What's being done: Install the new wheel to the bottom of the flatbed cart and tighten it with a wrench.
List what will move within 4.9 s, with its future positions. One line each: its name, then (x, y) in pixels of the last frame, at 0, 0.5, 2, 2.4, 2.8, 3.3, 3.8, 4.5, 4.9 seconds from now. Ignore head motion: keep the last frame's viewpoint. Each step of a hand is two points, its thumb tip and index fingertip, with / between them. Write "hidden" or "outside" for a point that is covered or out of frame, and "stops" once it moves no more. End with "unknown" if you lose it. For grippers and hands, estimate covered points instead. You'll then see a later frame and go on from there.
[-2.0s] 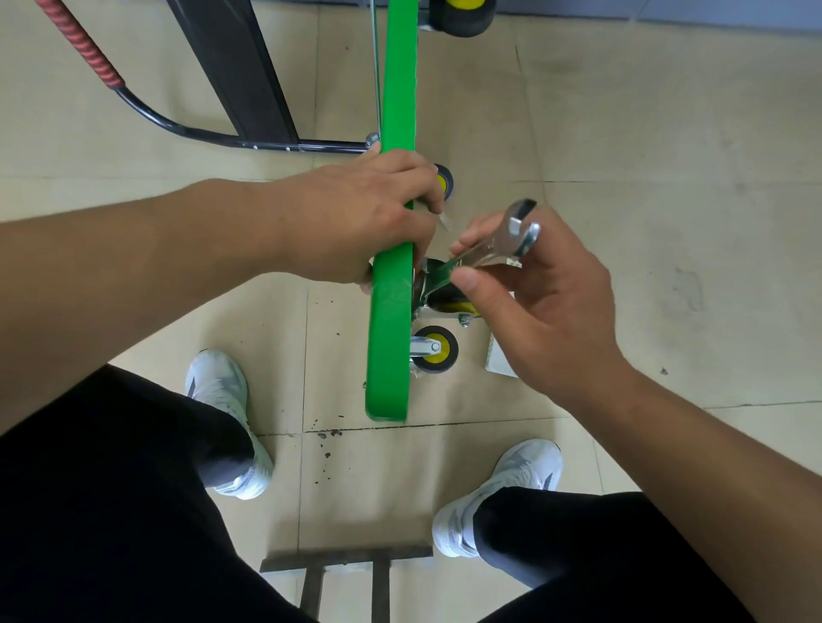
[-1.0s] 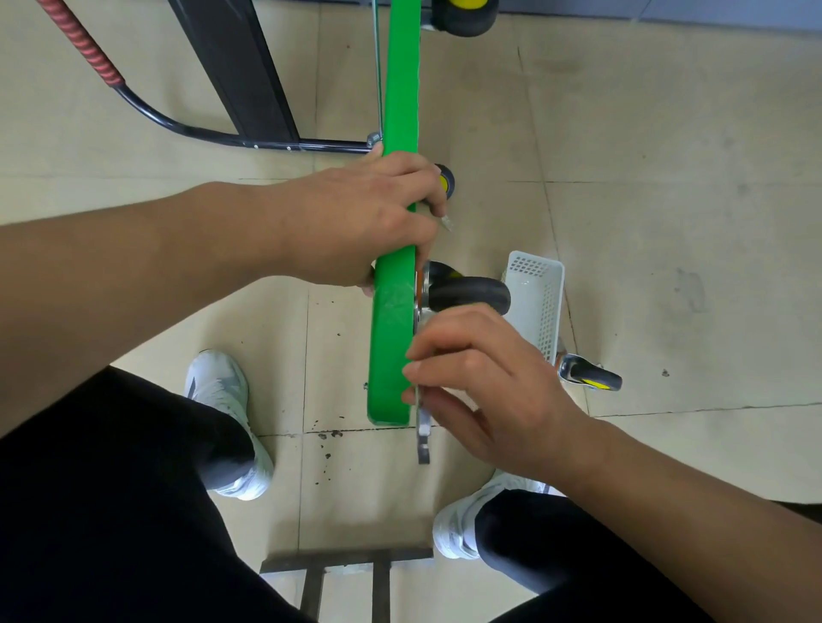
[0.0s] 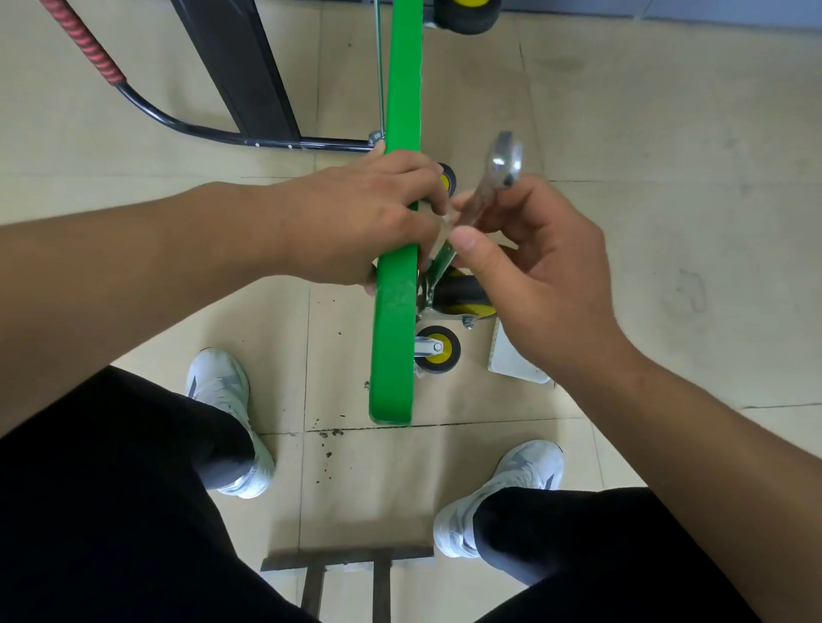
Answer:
silver open-end wrench: (464, 229) (448, 389) (413, 416) (425, 403) (442, 253) (456, 220) (454, 375) (430, 415) (418, 420)
left hand: (382, 288)/(420, 247) (380, 292)/(417, 259) (370, 293)/(411, 263) (374, 291)/(413, 259) (378, 282)/(417, 244) (377, 286)/(417, 242) (377, 294)/(415, 259) stops
right hand: (456, 232)/(467, 208) (439, 384)/(446, 363) (416, 404)/(414, 413) (429, 390)/(420, 384) (430, 264)/(443, 244) (450, 221)/(457, 201) (449, 370)/(453, 354) (438, 405)/(424, 394) (422, 411)/(418, 416)

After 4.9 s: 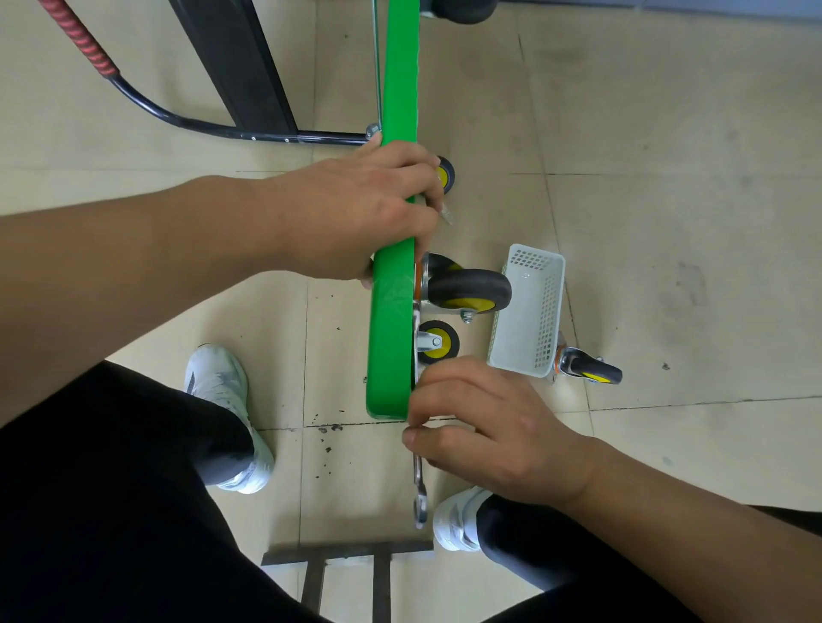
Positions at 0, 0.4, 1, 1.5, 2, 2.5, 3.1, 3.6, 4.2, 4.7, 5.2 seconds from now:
silver open-end wrench: (416, 414) (423, 410) (426, 396) (433, 248) (436, 217) (440, 353) (427, 410) (416, 413) (419, 413) (426, 385) (437, 217)
left hand: (370, 285)/(411, 255) (368, 286)/(411, 256) (371, 285)/(411, 253) (372, 270)/(415, 238) (370, 274)/(408, 228) (374, 282)/(410, 251) (374, 283)/(410, 254) (368, 282)/(408, 253) (367, 286)/(408, 254) (370, 284)/(411, 252) (383, 271)/(417, 226)
right hand: (420, 405)/(416, 410) (426, 398)/(424, 408) (428, 381)/(421, 384) (424, 262)/(435, 242) (430, 206)/(437, 181) (437, 357)/(443, 336) (434, 414)/(428, 414) (421, 413)/(421, 426) (422, 407)/(420, 419) (423, 376)/(422, 367) (426, 210)/(433, 189)

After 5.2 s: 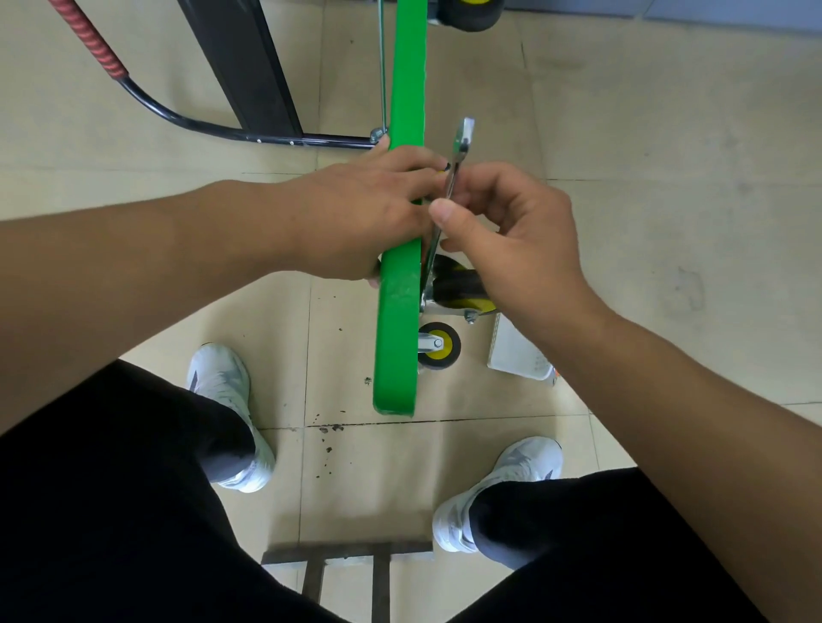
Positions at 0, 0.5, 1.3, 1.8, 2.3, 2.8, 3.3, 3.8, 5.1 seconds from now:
silver open-end wrench: (443, 217) (462, 262) (424, 410) (417, 403) (422, 399) (437, 271) (437, 216) (477, 244) (419, 404)
left hand: (388, 271)/(422, 227) (386, 276)/(421, 242) (374, 281)/(415, 253) (373, 283)/(414, 250) (375, 284)/(414, 253) (381, 276)/(422, 241) (384, 264)/(417, 224) (375, 277)/(412, 248) (373, 282)/(414, 254)
right hand: (433, 210)/(440, 190) (452, 271)/(463, 248) (429, 407)/(419, 406) (423, 397)/(417, 401) (427, 390)/(418, 392) (429, 279)/(439, 255) (428, 209)/(434, 188) (476, 245)/(489, 216) (426, 395)/(422, 405)

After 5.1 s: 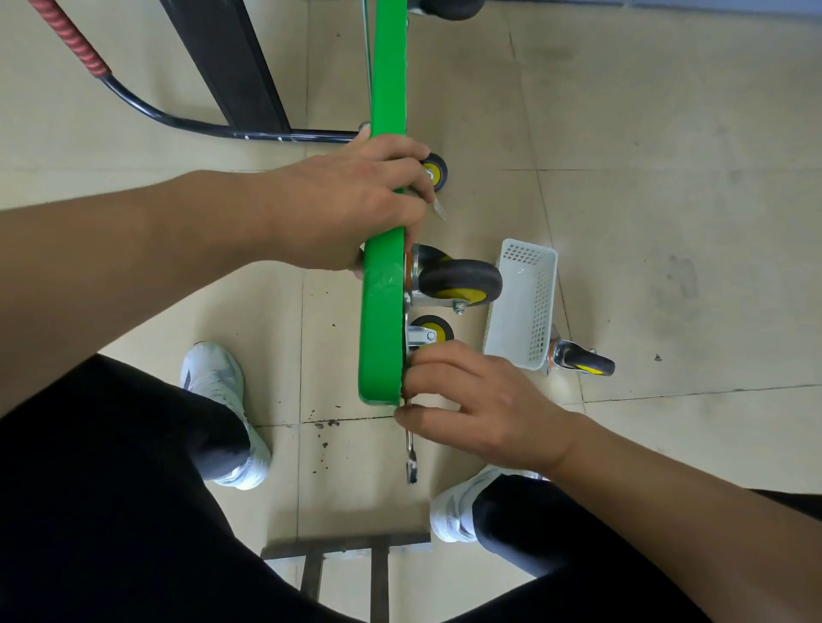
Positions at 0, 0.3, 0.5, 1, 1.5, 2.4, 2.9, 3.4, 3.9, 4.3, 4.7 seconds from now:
silver open-end wrench: (407, 394) (403, 395) (403, 396) (399, 396) (401, 384) (418, 278) (422, 226) (426, 215) (502, 151) (463, 193) (419, 280)
green flatbed cart: (388, 122) (388, 120) (387, 118) (388, 119) (386, 119) (392, 119) (392, 119) (390, 119) (391, 115) (393, 105) (391, 107)
left hand: (359, 275)/(398, 245) (359, 274)/(399, 244) (360, 273)/(398, 241) (362, 275)/(399, 245) (361, 272)/(396, 241) (374, 269)/(419, 229) (384, 263)/(425, 220) (376, 262)/(412, 222) (370, 252)/(435, 176) (370, 229)/(426, 166) (369, 229)/(422, 170)
right hand: (414, 386)/(410, 395) (410, 379)/(404, 386) (405, 381)/(397, 392) (398, 396)/(393, 402) (399, 379)/(391, 386) (406, 277)/(421, 256) (409, 203)/(418, 185) (412, 191)/(422, 171) (502, 137)/(527, 109) (458, 205)/(480, 168) (414, 302)/(422, 288)

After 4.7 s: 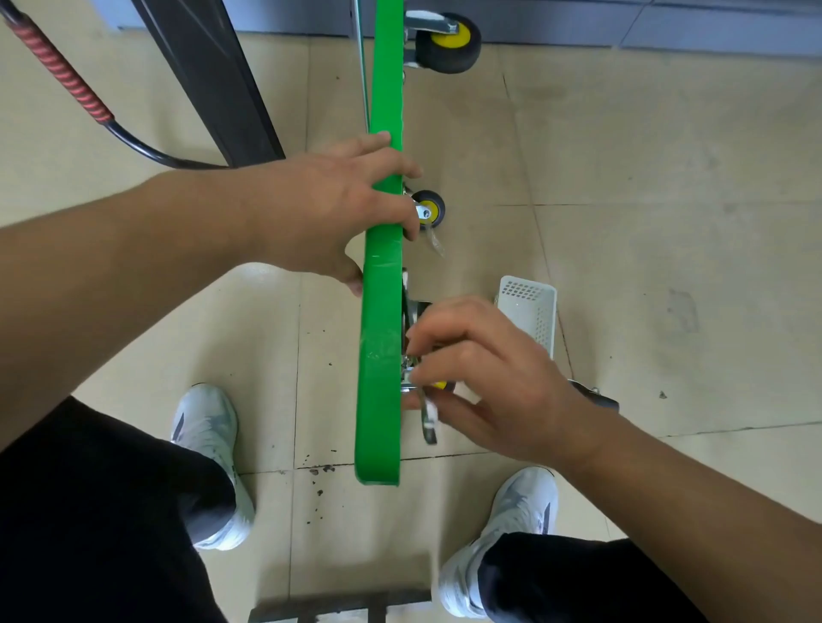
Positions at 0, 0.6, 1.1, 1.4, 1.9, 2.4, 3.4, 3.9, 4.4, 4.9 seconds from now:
silver open-end wrench: (415, 349) (417, 351) (454, 228) (445, 245) (434, 316) (414, 304) (434, 210) (435, 207) (420, 286) (411, 337)
left hand: (363, 288)/(417, 228) (361, 289)/(415, 231) (355, 290)/(409, 230) (360, 286)/(408, 227) (367, 285)/(415, 230) (367, 282)/(416, 226) (365, 295)/(422, 206) (361, 266)/(412, 215) (374, 261)/(416, 222) (377, 273)/(413, 234)
right hand: (410, 371)/(418, 358) (417, 374)/(414, 361) (446, 227)/(472, 208) (437, 249)/(461, 224) (429, 324)/(445, 297) (410, 311)/(418, 295) (423, 203)/(446, 199) (425, 199)/(445, 201) (410, 294)/(424, 278) (406, 343)/(412, 321)

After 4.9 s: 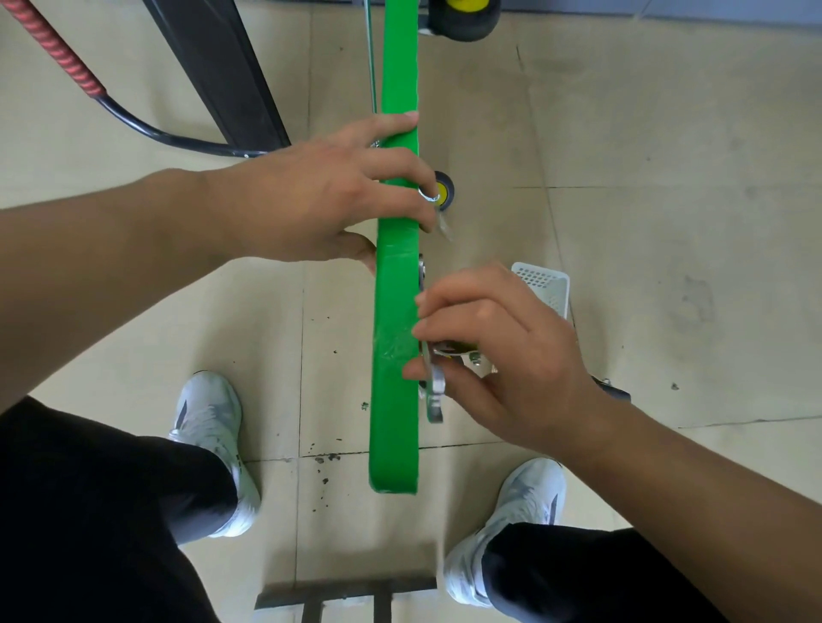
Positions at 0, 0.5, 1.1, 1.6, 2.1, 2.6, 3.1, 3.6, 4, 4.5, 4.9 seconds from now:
silver open-end wrench: (426, 337) (473, 175) (492, 200) (440, 325) (429, 335) (467, 184) (459, 172) (474, 267) (443, 334) (453, 271) (466, 181)
left hand: (389, 264)/(427, 221) (373, 257)/(440, 205) (374, 268)/(419, 198) stops
right hand: (421, 343)/(428, 320) (475, 150)/(494, 163) (488, 189)/(504, 171) (429, 332)/(447, 313) (420, 339)/(435, 318) (470, 152)/(483, 168) (456, 145)/(466, 154) (457, 272)/(482, 246) (436, 343)/(449, 326) (433, 279)/(450, 254) (466, 153)/(471, 166)

